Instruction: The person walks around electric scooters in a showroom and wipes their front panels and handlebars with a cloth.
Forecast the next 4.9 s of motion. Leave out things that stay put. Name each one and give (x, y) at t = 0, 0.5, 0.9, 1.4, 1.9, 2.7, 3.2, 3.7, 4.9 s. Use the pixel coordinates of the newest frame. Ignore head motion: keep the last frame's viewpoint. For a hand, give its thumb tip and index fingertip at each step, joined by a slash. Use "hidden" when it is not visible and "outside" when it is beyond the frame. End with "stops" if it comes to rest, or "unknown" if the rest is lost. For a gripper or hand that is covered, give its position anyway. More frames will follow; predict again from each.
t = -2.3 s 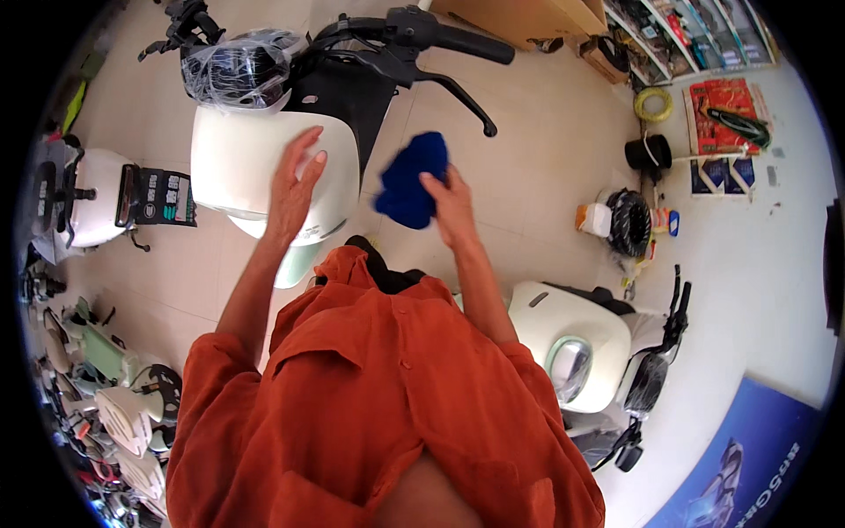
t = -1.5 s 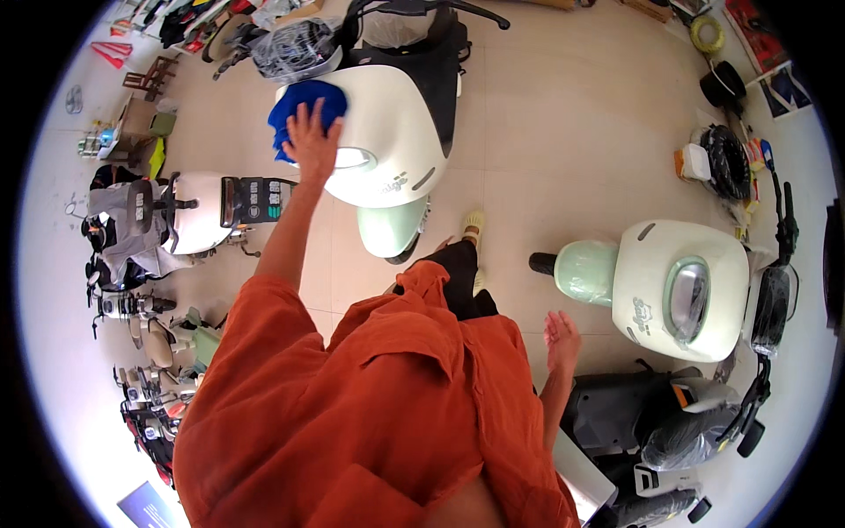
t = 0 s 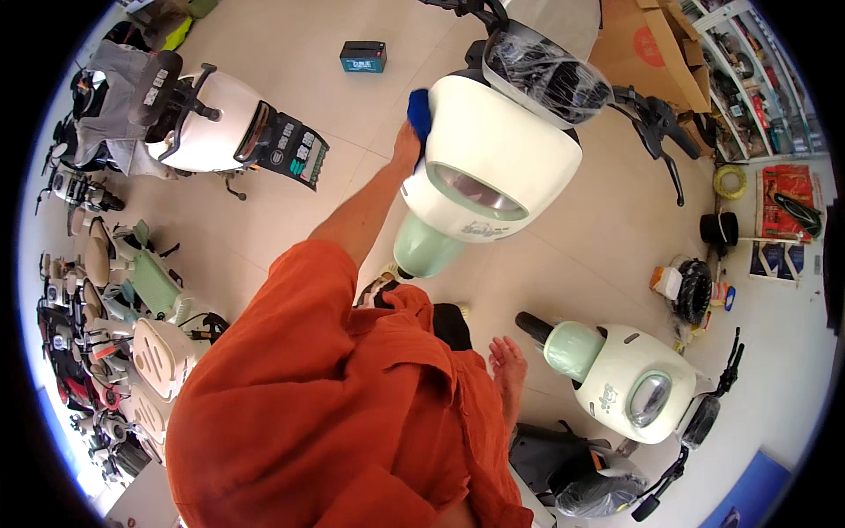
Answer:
blue cleaning cloth: (419, 116) (454, 114) (440, 129) (430, 118) (414, 146) (423, 118) (526, 156) (557, 171) (443, 95)
left hand: (414, 127)/(420, 122) (469, 139)/(468, 114) (435, 132)/(437, 130) (445, 135)/(448, 128) (417, 154)/(420, 144) (425, 107)/(434, 116) (516, 175)/(538, 159) (543, 189)/(559, 183) (428, 112)/(434, 97)
right hand: (506, 344)/(505, 337) (477, 337)/(478, 330) (478, 345)/(481, 339) (478, 340)/(478, 335) (469, 333)/(468, 326) (452, 368)/(452, 359) (449, 393)/(448, 385) (422, 424)/(423, 416) (432, 405)/(431, 398)

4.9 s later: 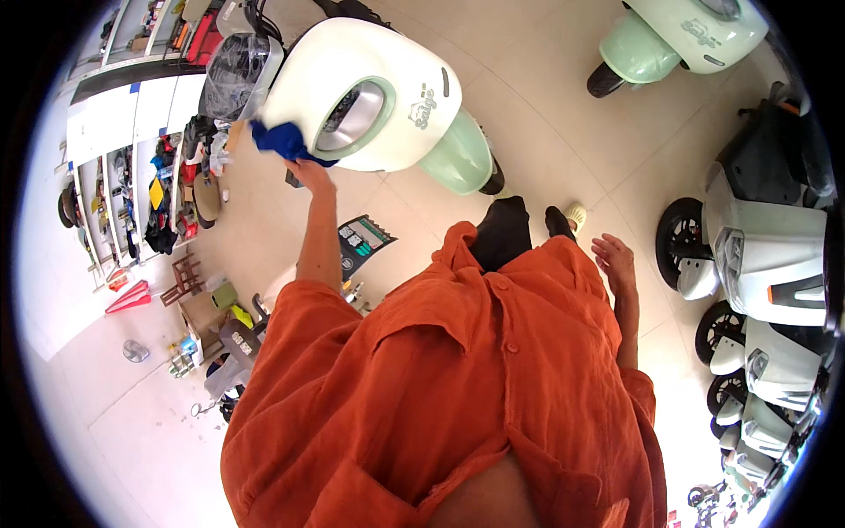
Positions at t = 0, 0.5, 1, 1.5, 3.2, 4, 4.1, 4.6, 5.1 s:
blue cleaning cloth: (285, 141) (381, 118) (294, 117) (368, 106) (379, 155) (346, 128) (351, 132) (364, 86) (338, 171)
left hand: (297, 155)/(289, 147) (354, 129)/(361, 120) (314, 127)/(308, 115) (367, 116)/(372, 102) (342, 152)/(353, 146) (312, 136)/(313, 131) (317, 144)/(317, 139) (374, 68)/(365, 75) (327, 182)/(320, 178)
right hand: (606, 241)/(602, 236) (637, 227)/(634, 220) (623, 221)/(618, 214) (646, 256)/(641, 249) (625, 236)/(623, 228) (621, 220)/(618, 213) (618, 225)/(615, 219) (631, 218)/(626, 212) (630, 226)/(627, 219)

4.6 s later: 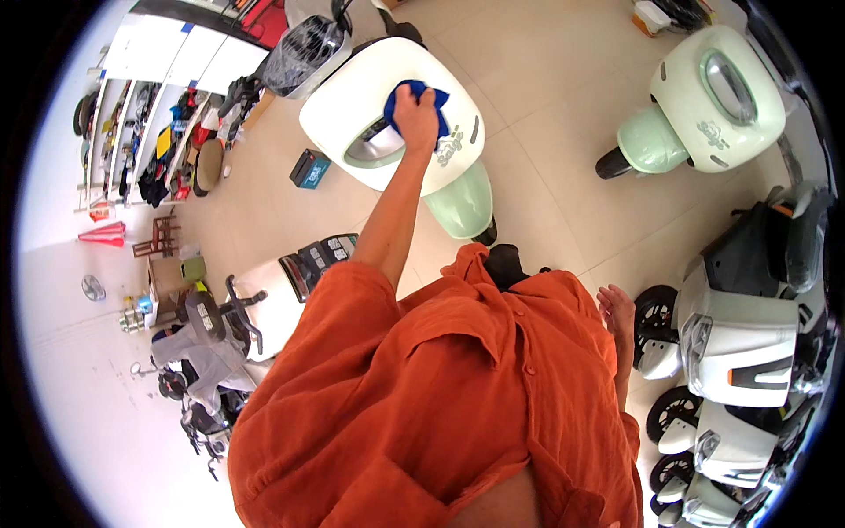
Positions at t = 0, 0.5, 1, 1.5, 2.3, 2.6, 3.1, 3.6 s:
blue cleaning cloth: (416, 108) (358, 179) (419, 185) (438, 156) (358, 179) (406, 161) (429, 98) (355, 137)
left hand: (430, 95)/(420, 99) (345, 185)/(340, 179) (414, 197)/(411, 173) (387, 270)/(391, 262) (397, 342)/(403, 339) (421, 387)/(427, 381) (416, 374)/(422, 369) (370, 349)/(377, 345)
right hand: (612, 292)/(609, 286) (609, 300)/(608, 294) (540, 212)/(542, 196) (452, 139)/(443, 135) (364, 169)/(378, 149) (415, 134)/(412, 139) (410, 109)/(423, 81) (370, 173)/(347, 161)

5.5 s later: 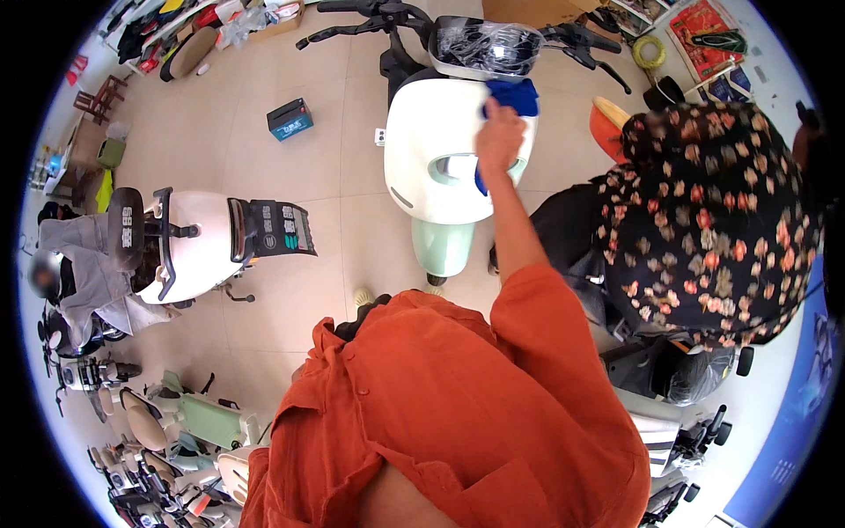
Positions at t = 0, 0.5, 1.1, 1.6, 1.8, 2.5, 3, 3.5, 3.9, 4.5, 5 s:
blue cleaning cloth: (510, 104) (489, 91) (519, 88) (511, 95) (485, 96) (459, 96) (442, 98) (430, 104) (499, 100) (395, 207) (394, 107)
right hand: (493, 124)/(488, 105) (484, 112)/(490, 92) (506, 100)/(502, 87) (503, 109)/(501, 91) (469, 117)/(464, 103) (471, 124)/(460, 109) (452, 131)/(438, 117) (442, 150)/(428, 137) (504, 129)/(499, 110) (408, 199)/(385, 180) (545, 195)/(535, 181)

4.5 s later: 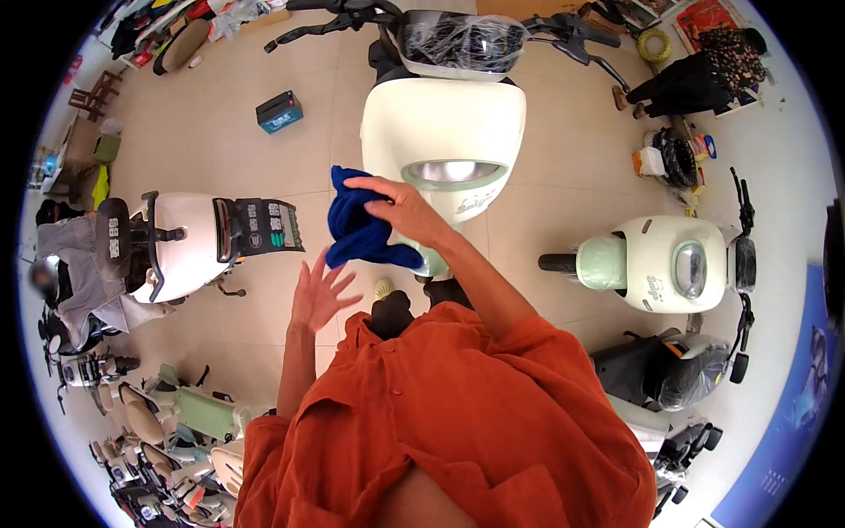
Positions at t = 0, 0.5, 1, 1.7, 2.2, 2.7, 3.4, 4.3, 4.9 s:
blue cleaning cloth: (360, 220) (364, 112) (500, 115) (505, 154) (483, 114) (373, 180) (483, 119) (390, 108) (373, 146)
left hand: (305, 265)/(334, 254) (362, 117)/(361, 110) (515, 145)/(525, 120) (506, 171)/(502, 168) (474, 137)/(476, 111) (364, 163)/(356, 169) (482, 143)/(484, 112) (407, 115)/(388, 105) (377, 139)/(367, 146)
right hand: (375, 212)/(350, 192) (528, 202)/(518, 187) (538, 225)/(528, 218) (568, 260)/(561, 254) (554, 222)/(544, 217) (534, 208)/(523, 203) (532, 188)/(522, 183) (532, 198)/(524, 193) (507, 232)/(501, 226)

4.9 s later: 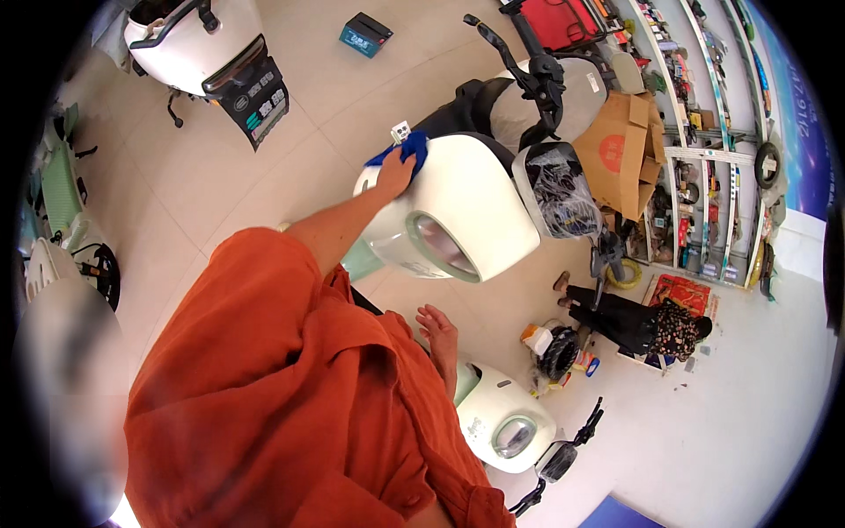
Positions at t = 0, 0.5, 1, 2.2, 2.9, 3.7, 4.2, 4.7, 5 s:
blue cleaning cloth: (407, 154) (477, 163) (440, 137) (481, 166) (514, 234) (518, 234) (472, 165) (501, 226) (507, 232)
left hand: (417, 155)/(401, 147) (487, 183)/(490, 165) (443, 141)/(434, 136) (491, 193)/(503, 170) (519, 258)/(534, 245) (511, 256)/(526, 247) (475, 176)/(476, 148) (498, 254)/(524, 234) (500, 260)/(535, 243)
right hand: (429, 316)/(427, 306) (418, 311)/(418, 301) (414, 320)/(414, 311) (414, 311)/(413, 300) (426, 328)/(425, 317) (430, 359)/(428, 351) (442, 329)/(438, 320) (428, 301)/(424, 291) (428, 314)/(423, 305)

